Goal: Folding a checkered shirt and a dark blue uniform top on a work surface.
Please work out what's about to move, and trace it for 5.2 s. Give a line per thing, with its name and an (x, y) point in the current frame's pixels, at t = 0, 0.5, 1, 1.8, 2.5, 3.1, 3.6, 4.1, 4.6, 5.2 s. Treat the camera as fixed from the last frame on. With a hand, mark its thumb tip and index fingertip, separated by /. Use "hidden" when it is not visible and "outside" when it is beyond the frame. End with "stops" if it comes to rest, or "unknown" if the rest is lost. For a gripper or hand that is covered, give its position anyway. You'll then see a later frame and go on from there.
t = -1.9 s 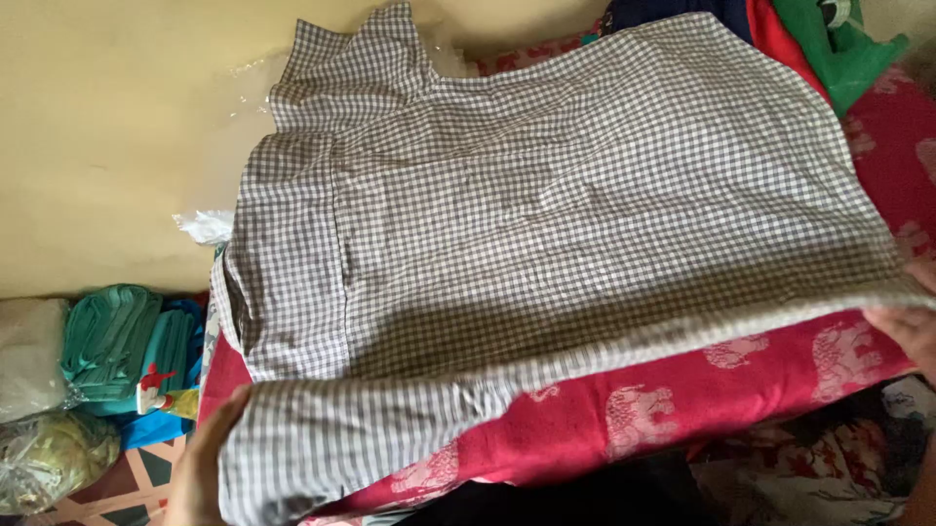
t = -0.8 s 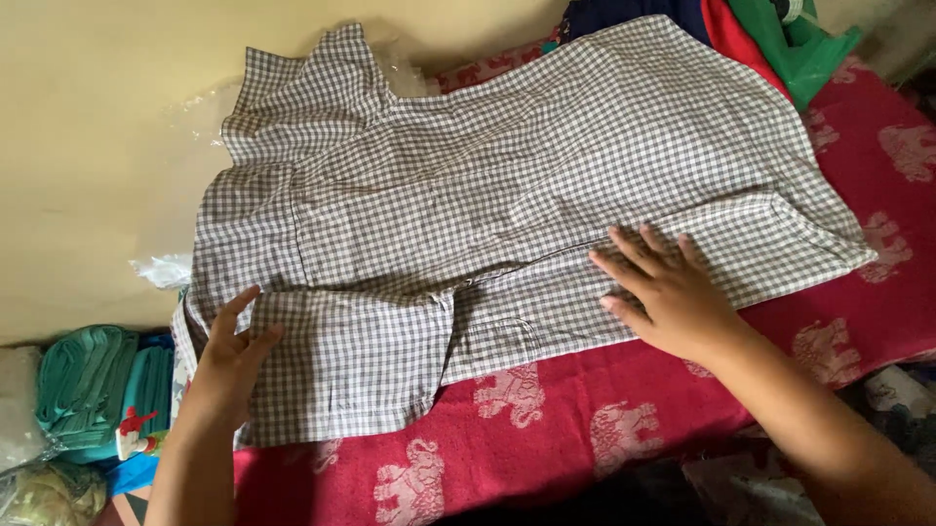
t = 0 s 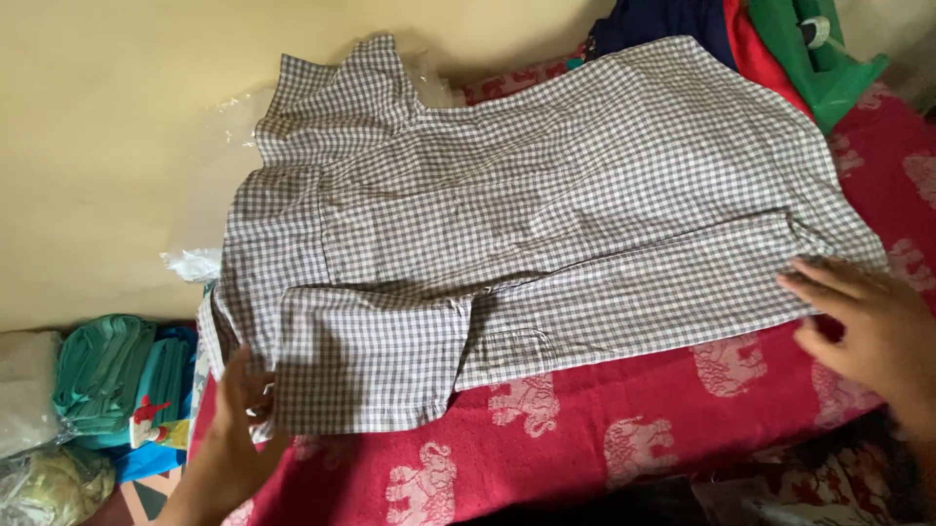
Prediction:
gray and white checkered shirt: (515, 237) (520, 222) (534, 260) (528, 256) (531, 260) stops
left hand: (288, 430)/(246, 352) (264, 418)/(273, 387) (255, 484)/(269, 449) (290, 351)/(294, 321) (306, 361)/(320, 331) (297, 380)/(302, 323) (301, 329)/(300, 319) (266, 328)/(267, 309) (297, 344)/(288, 315) (306, 340)/(295, 325)
right hand: (807, 320)/(788, 277) (843, 280)/(808, 254) (845, 326)/(819, 297) (471, 360)/(450, 332) (466, 370)/(466, 363) (473, 393)/(453, 380) (480, 333)/(469, 327) (474, 352)/(455, 341) (457, 428)/(412, 376) (457, 429)/(413, 377)

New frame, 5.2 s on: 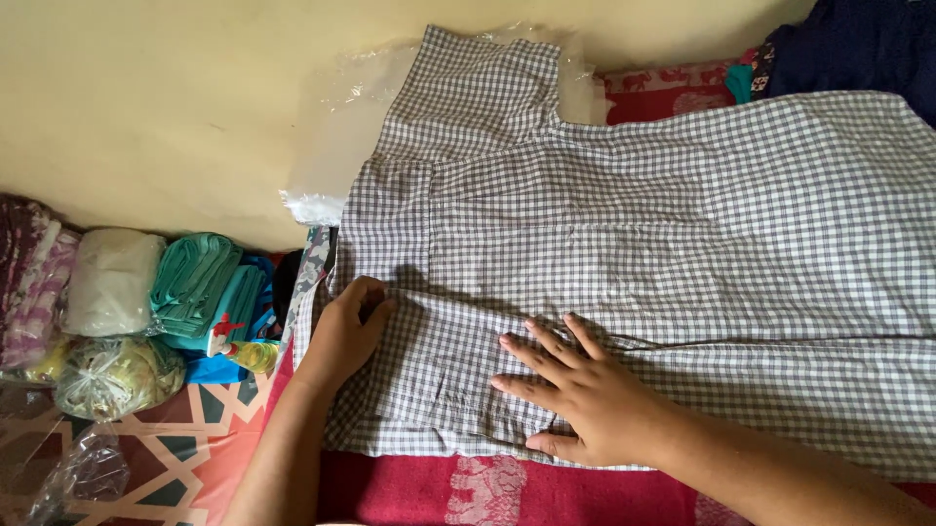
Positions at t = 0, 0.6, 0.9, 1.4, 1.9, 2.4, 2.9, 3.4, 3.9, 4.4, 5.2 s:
gray and white checkered shirt: (626, 286) (633, 280) (631, 289) (621, 291) (620, 316) (620, 316) (624, 324) (641, 321) (622, 370) (617, 376) (634, 381)
left hand: (392, 309)/(384, 292) (473, 468)/(480, 377) (433, 457)/(454, 388) (340, 426)/(371, 386) unknown
right hand: (528, 442)/(496, 378) (610, 442)/(602, 352) (750, 482)/(747, 391) outside outside (766, 178)/(756, 128) (701, 182)/(695, 154) (910, 161)/(914, 158) outside outside outside

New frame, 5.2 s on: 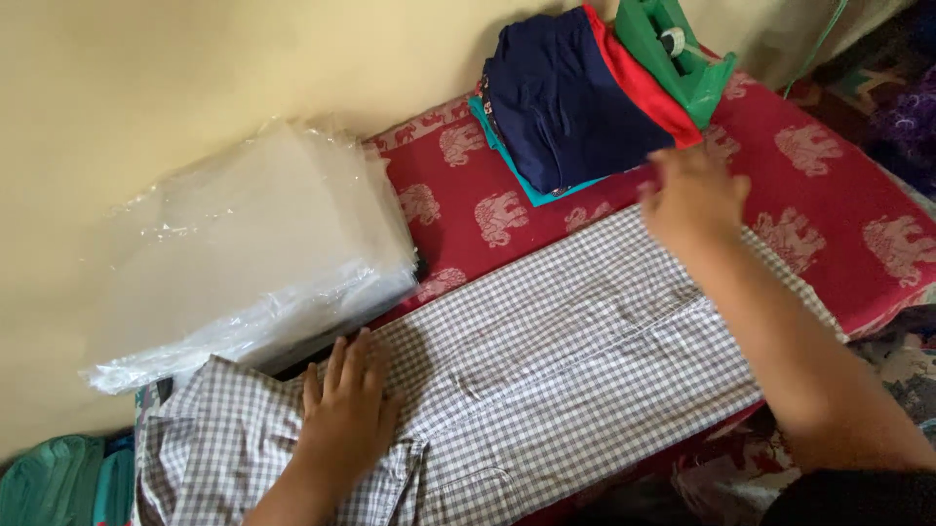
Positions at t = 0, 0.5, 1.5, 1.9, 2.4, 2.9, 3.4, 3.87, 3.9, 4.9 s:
gray and white checkered shirt: (494, 397) (495, 381) (487, 357) (490, 359) (489, 383) (479, 393) (468, 399) (480, 395) (481, 393) (488, 399)
left hand: (403, 396)/(382, 345) (429, 468)/(423, 403) (687, 306)/(691, 275) (644, 400)/(664, 339) outside outside/(136, 489) outside outside outside (224, 481)/(241, 451)
right hand: (644, 194)/(656, 162) (668, 324)/(661, 302) (690, 334)/(691, 305) (693, 312)/(698, 257) (619, 327)/(612, 275) outside outside outside outside (376, 434)/(363, 360)

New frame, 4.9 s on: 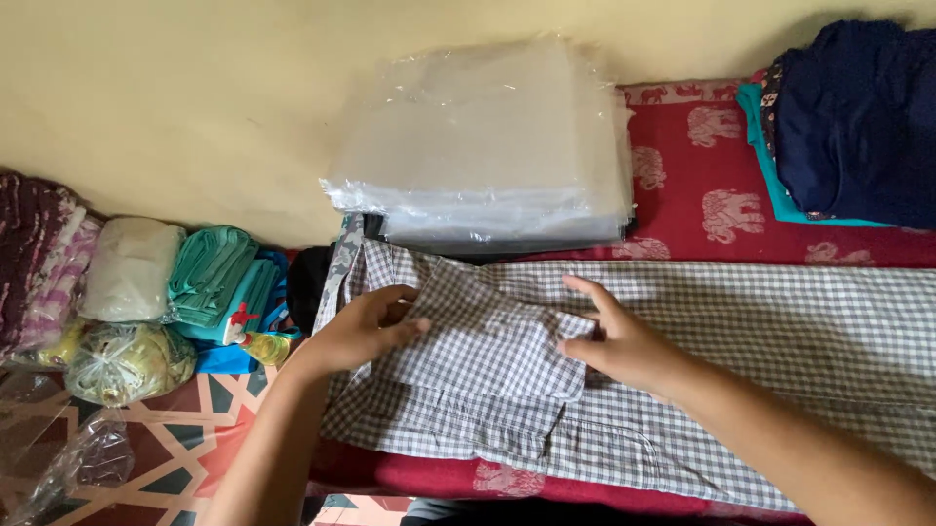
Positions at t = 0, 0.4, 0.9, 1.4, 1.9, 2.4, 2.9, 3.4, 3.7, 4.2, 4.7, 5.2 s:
gray and white checkered shirt: (643, 377) (645, 373) (642, 372) (631, 364) (634, 375) (625, 363) (637, 364) (651, 360) (651, 360) (666, 358) (697, 371) (606, 337)
left hand: (413, 313)/(418, 299) (415, 329)/(404, 260) (411, 330)/(402, 268) (370, 243)/(361, 228) (364, 247)/(355, 250) (363, 229)/(376, 213) (428, 316)/(437, 307) (514, 285)/(524, 265) (753, 288)/(787, 263) outside/(900, 260) outside (784, 245)/(816, 243)
right hand: (557, 346)/(561, 279) (563, 355)/(542, 328) (565, 365)/(547, 326) (589, 269)/(583, 250) (612, 270)/(611, 264) (478, 358)/(445, 306) (576, 429)/(551, 362) unknown

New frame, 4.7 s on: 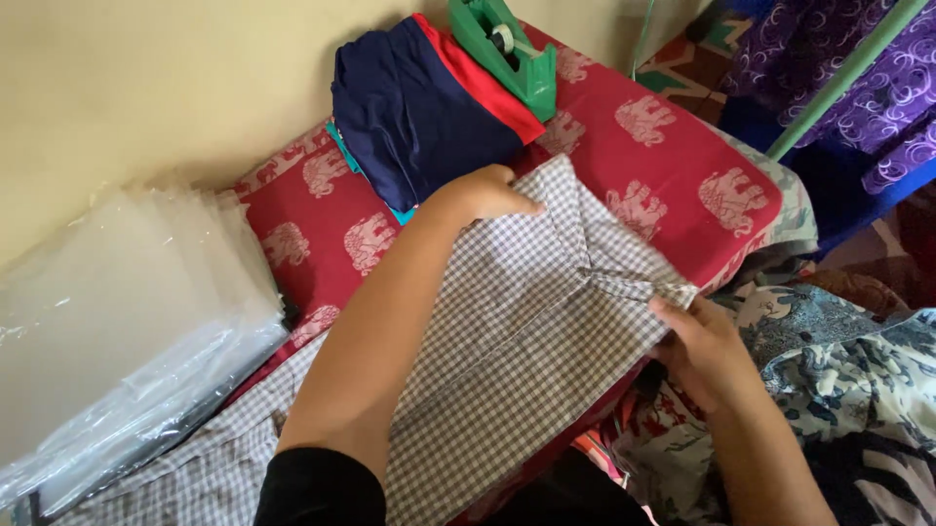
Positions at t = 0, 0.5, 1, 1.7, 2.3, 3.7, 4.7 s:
gray and white checkered shirt: (424, 392) (327, 434) (309, 452) (307, 462) (311, 469) (314, 463) (359, 405)
left hand: (536, 205)/(518, 191) (347, 291)/(365, 275) (381, 319)/(388, 298) (389, 344)/(386, 339) (367, 409)/(354, 408) (426, 245)/(420, 244) (452, 210)/(444, 219)
right hand: (660, 300)/(649, 289) (474, 471)/(471, 455) (517, 446)/(498, 416) (452, 361)/(446, 346) (451, 354)/(413, 317) (540, 373)/(550, 366) (588, 370)/(574, 316)

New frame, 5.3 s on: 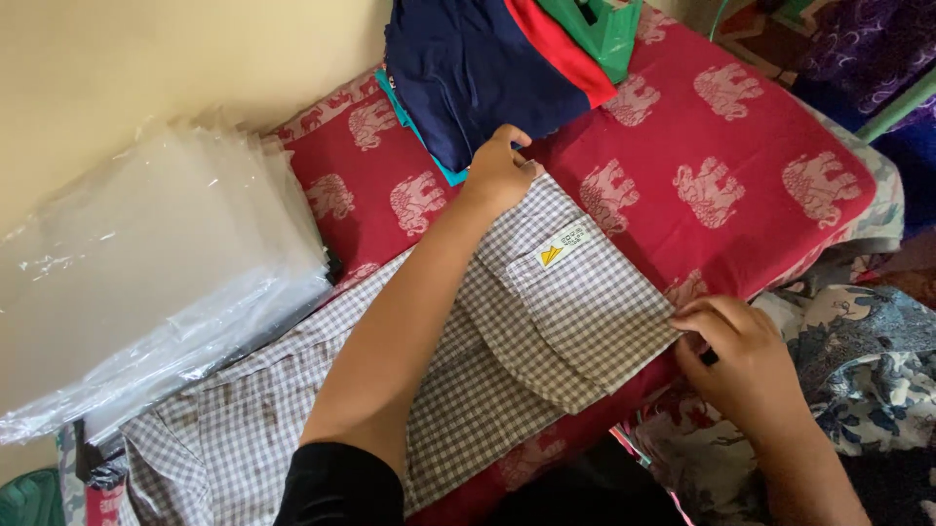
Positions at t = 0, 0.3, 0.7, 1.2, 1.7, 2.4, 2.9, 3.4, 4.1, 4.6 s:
gray and white checkered shirt: (409, 373) (410, 372) (402, 379) (410, 379) (409, 373) (410, 370) (373, 405) (312, 441) (267, 453) (282, 448)
left hand: (532, 168)/(526, 147) (528, 185)/(518, 168) (465, 213)/(468, 190) (560, 245)/(575, 201) (507, 210)/(523, 178) (536, 197)/(519, 177) (396, 205)/(402, 182) (183, 410)/(182, 359) (142, 482)/(143, 425) (169, 516)/(113, 480)
right hand: (684, 347)/(677, 327) (682, 349)/(673, 328) (680, 346)/(676, 329) (550, 343)/(565, 243) (547, 360)/(563, 260) (650, 336)/(669, 320) (560, 425)/(578, 408) outside outside outside

